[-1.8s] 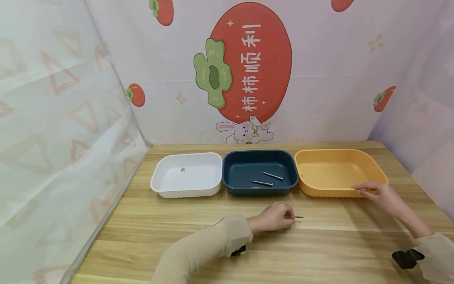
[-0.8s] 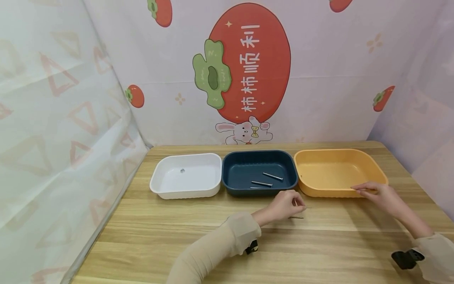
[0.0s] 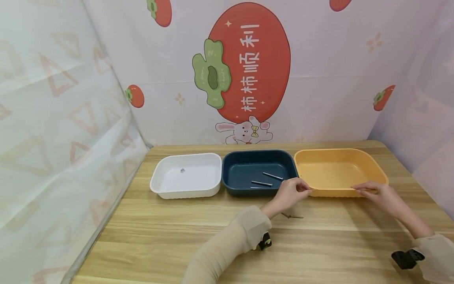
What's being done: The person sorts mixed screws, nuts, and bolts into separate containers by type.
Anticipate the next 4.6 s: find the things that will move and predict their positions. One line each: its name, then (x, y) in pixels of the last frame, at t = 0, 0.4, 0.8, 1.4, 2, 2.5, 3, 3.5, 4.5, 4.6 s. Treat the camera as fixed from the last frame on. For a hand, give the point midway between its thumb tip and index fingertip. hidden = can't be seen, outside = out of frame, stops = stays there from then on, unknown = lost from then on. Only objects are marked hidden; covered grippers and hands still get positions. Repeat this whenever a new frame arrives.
small brass screw: (313, 190) (313, 186) (314, 184) (315, 182) (297, 171) stops
left hand: (312, 193) (315, 188) (316, 185) (317, 183) (316, 184) (315, 190) (311, 200) (304, 208) (290, 217) (290, 217)

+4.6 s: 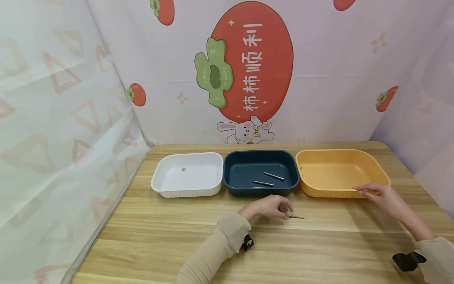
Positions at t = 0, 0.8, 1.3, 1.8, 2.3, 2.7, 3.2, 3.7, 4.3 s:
small brass screw: (287, 215) (287, 215) (287, 215) (287, 216) (288, 216) (289, 213) (293, 209) (299, 204) (306, 195)
left hand: (291, 217) (288, 219) (288, 218) (287, 218) (288, 217) (290, 215) (294, 211) (300, 206) (307, 196)

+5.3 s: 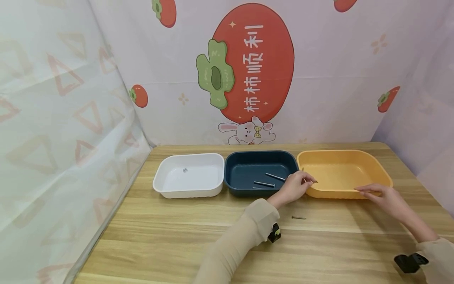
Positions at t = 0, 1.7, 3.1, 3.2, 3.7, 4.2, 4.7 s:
small brass screw: (314, 181) (306, 169) stops
left hand: (316, 184) (320, 186) (308, 212) (306, 213) (301, 216) (300, 220) (301, 221)

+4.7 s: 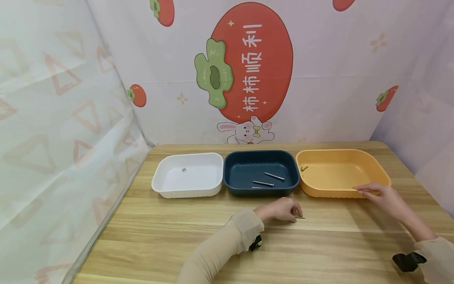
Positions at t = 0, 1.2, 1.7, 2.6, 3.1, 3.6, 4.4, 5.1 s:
small brass screw: (299, 217) (300, 218) (301, 217) (310, 212) (314, 204) (317, 196) (320, 184) (320, 181)
left hand: (300, 221) (300, 218) (301, 218) (311, 213) (316, 206) (320, 198) (321, 186) (321, 182)

